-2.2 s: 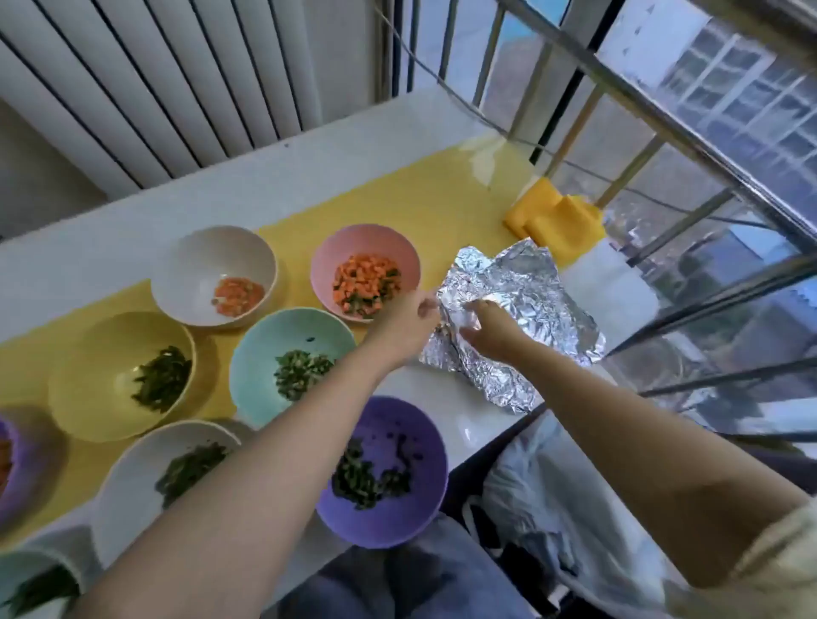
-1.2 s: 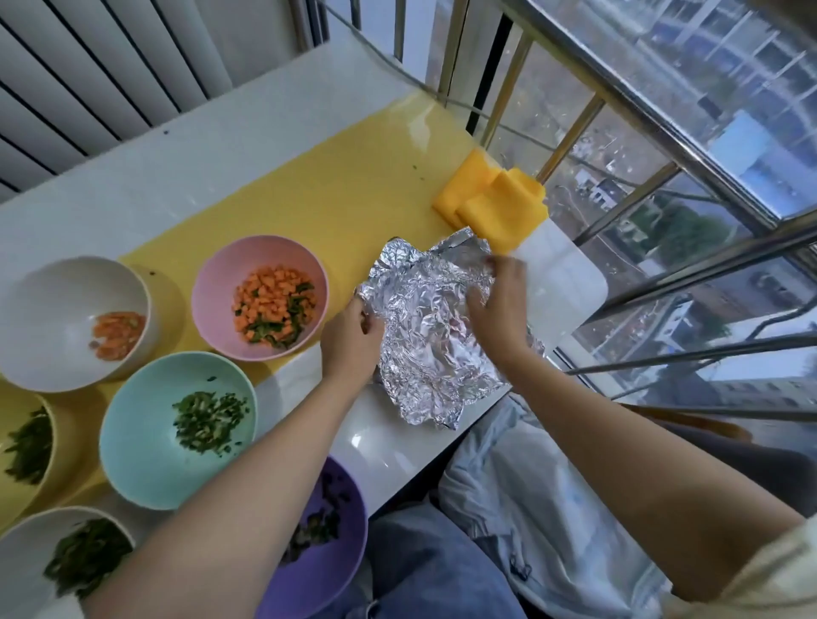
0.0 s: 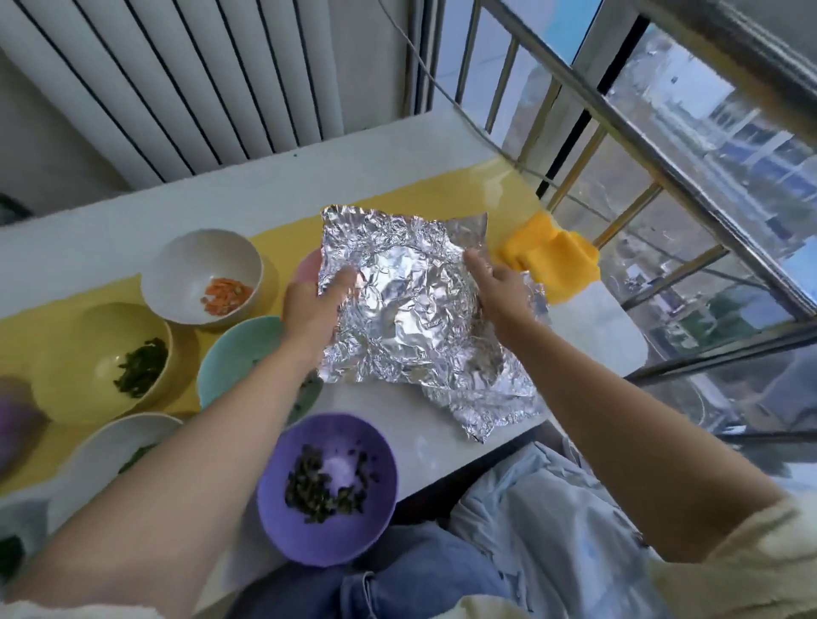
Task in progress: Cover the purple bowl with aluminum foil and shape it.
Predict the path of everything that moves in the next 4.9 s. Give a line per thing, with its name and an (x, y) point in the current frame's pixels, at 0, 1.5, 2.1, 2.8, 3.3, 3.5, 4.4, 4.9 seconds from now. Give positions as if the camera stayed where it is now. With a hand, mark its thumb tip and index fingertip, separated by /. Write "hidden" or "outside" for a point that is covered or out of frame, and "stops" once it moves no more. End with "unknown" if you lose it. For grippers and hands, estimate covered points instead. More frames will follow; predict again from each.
aluminum foil sheet: (402, 300) outside outside outside outside outside outside outside
left hand: (349, 262)/(319, 257) outside outside outside outside outside outside outside
right hand: (463, 251)/(470, 268) outside/(2, 525) outside outside outside outside outside outside

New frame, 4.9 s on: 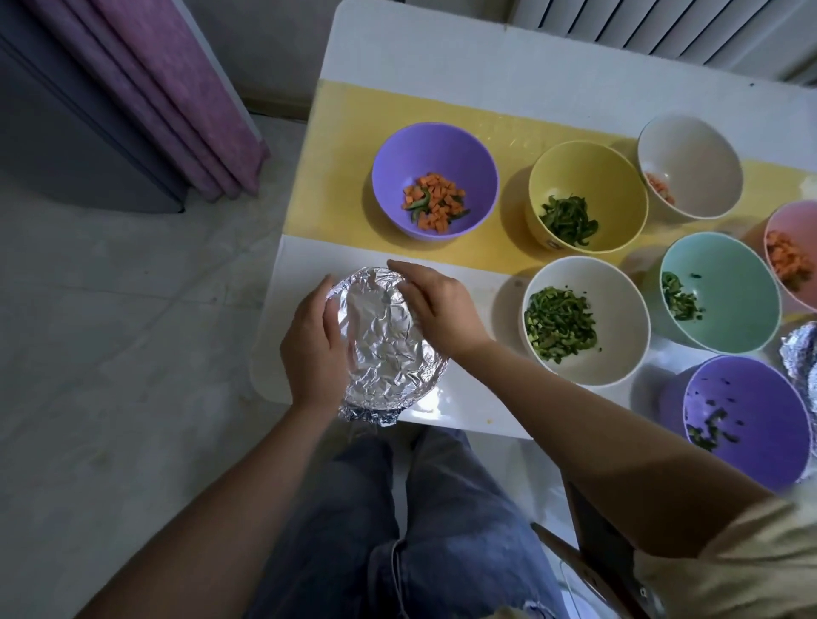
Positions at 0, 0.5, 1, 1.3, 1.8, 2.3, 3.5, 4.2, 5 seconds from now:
aluminum foil sheet: (386, 341) (389, 329) (385, 327) (388, 325) (386, 317) (384, 315) (386, 308) (389, 304) (389, 300)
left hand: (325, 300)/(327, 281) (358, 260)/(358, 254) (323, 298)/(326, 285) (327, 284)/(335, 282) (307, 320)/(305, 330) (342, 347)/(342, 380) (330, 348)/(336, 370) (325, 320)/(325, 335) (330, 318)/(332, 341)
right hand: (402, 281)/(394, 265) (451, 300)/(442, 294) (424, 268)/(416, 278) (424, 272)/(413, 273) (369, 397)/(373, 373) (359, 381)/(375, 391) (357, 375)/(365, 379) (364, 372)/(369, 379) (352, 376)/(364, 357)

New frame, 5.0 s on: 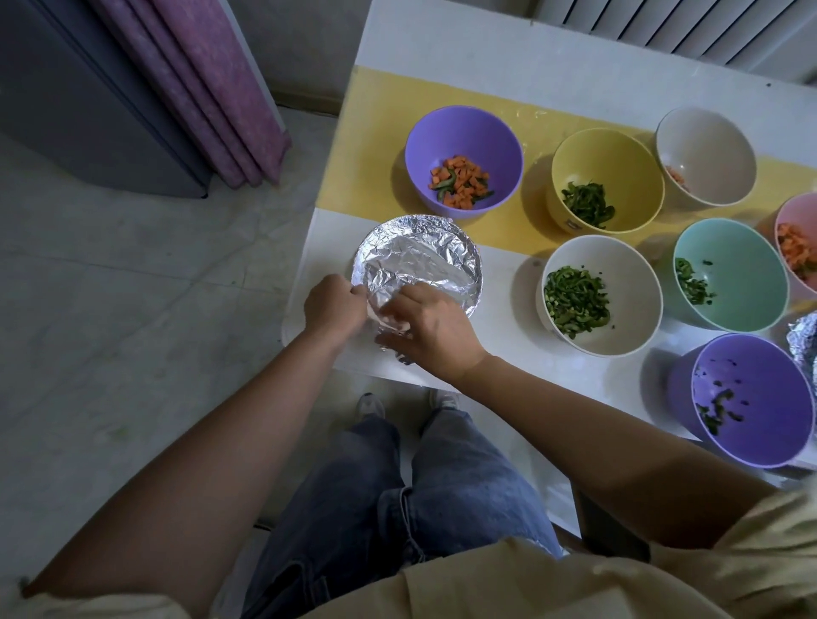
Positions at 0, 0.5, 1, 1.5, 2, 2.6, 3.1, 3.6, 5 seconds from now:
left hand: (361, 284)/(361, 307) (362, 302)/(362, 321) (377, 302)/(382, 329) (366, 287)/(369, 320) (364, 312)/(377, 313) (364, 290)/(367, 324) (371, 307)/(377, 323) (360, 286)/(362, 311) (378, 309)/(388, 325)
right hand: (382, 336)/(394, 318) (393, 330)/(395, 331) (390, 322)/(394, 327) (398, 327)/(400, 326) (389, 319)/(395, 329) (404, 326)/(405, 328) (395, 322)/(398, 328) (402, 333)/(409, 319) (399, 319)/(406, 326)

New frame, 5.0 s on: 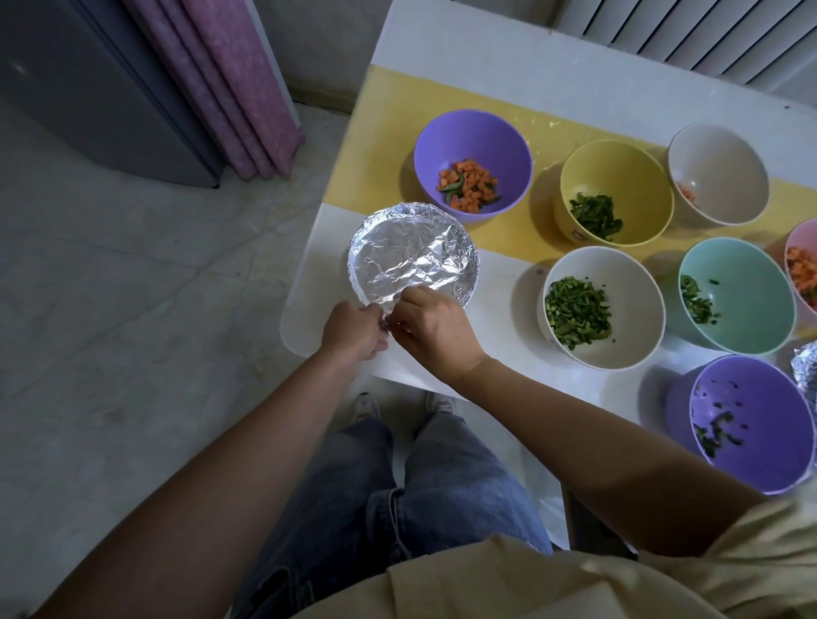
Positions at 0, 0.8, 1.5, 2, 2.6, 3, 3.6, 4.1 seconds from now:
left hand: (376, 308)/(386, 324) (363, 296)/(374, 305) (370, 304)/(379, 312) (387, 301)/(383, 323) (368, 298)/(377, 318) (372, 289)/(375, 314) (371, 299)/(380, 313) (377, 314)/(386, 312)
right hand: (397, 319)/(403, 326) (398, 320)/(408, 325) (390, 327)/(401, 315) (403, 318)/(413, 331) (406, 339)/(419, 324) (407, 325)/(418, 331) (413, 319)/(424, 327) (403, 322)/(411, 328)

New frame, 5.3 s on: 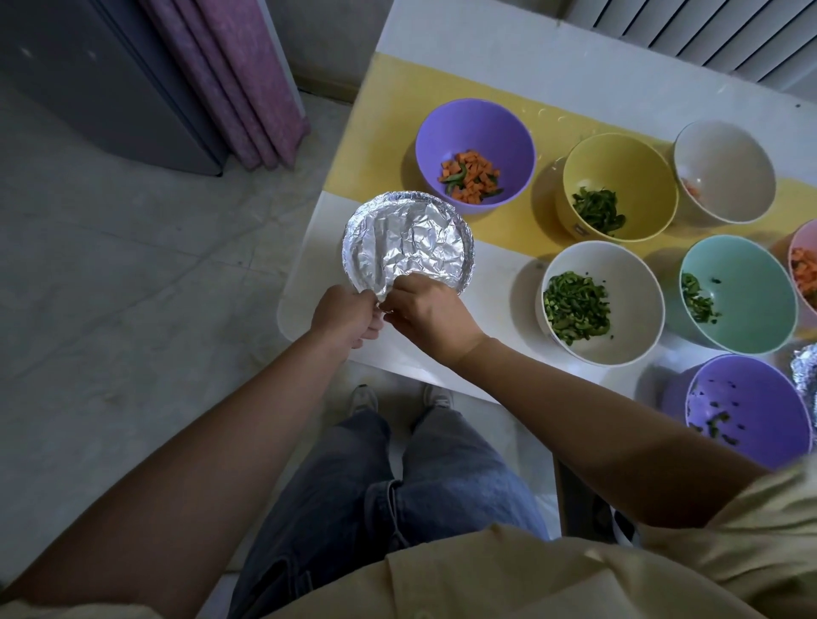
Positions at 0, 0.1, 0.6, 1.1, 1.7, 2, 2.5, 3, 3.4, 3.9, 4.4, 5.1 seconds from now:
aluminum foil sheet: (407, 245) (408, 245) (404, 245) (406, 242) (396, 244) (396, 245) (388, 260) (387, 257) (388, 263) (386, 261) stops
left hand: (370, 298)/(382, 314) (364, 297)/(377, 313) (380, 284)/(375, 317) (371, 302)/(382, 309) (375, 291)/(379, 316) (369, 293)/(377, 314) (351, 295)/(354, 309) (361, 310)/(372, 327) (349, 309)/(359, 326) (357, 313)/(361, 331) (342, 301)/(350, 325) (341, 315)/(352, 333)
right hand: (396, 313)/(393, 311) (391, 318)/(391, 307) (399, 301)/(408, 313) (390, 303)/(397, 309) (402, 302)/(406, 311) (396, 303)/(400, 313) (391, 331)/(397, 325) (373, 320)/(383, 326) (386, 337)/(395, 326) (377, 330)/(380, 332) (391, 332)/(399, 328) (368, 341)/(376, 327)

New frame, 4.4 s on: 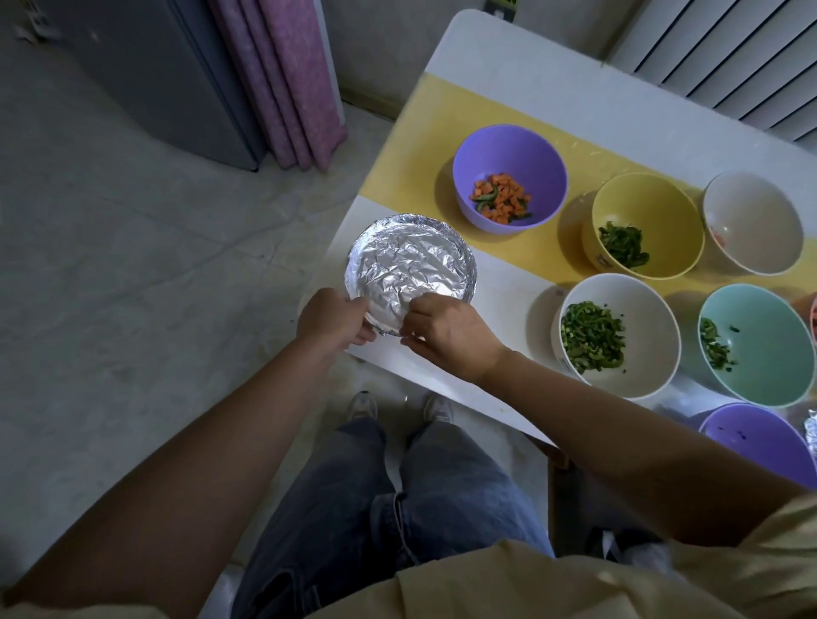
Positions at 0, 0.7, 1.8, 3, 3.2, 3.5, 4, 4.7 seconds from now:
aluminum foil sheet: (410, 271) (407, 268) (399, 278) (405, 281) (408, 282) (408, 281) (406, 289) (405, 290)
left hand: (365, 300)/(369, 324) (362, 314)/(370, 332) (368, 310)/(367, 329) (351, 246)/(370, 231) (366, 231)/(372, 219) (364, 235)/(377, 246) (369, 240)/(377, 250) (374, 236)/(381, 244)
right hand: (408, 336)/(417, 333) (385, 342)/(395, 329) (434, 280)/(428, 281) (447, 244)/(432, 245) (449, 236)/(445, 224) (447, 239)/(431, 239) (428, 229)/(419, 230) (422, 226)/(409, 228)

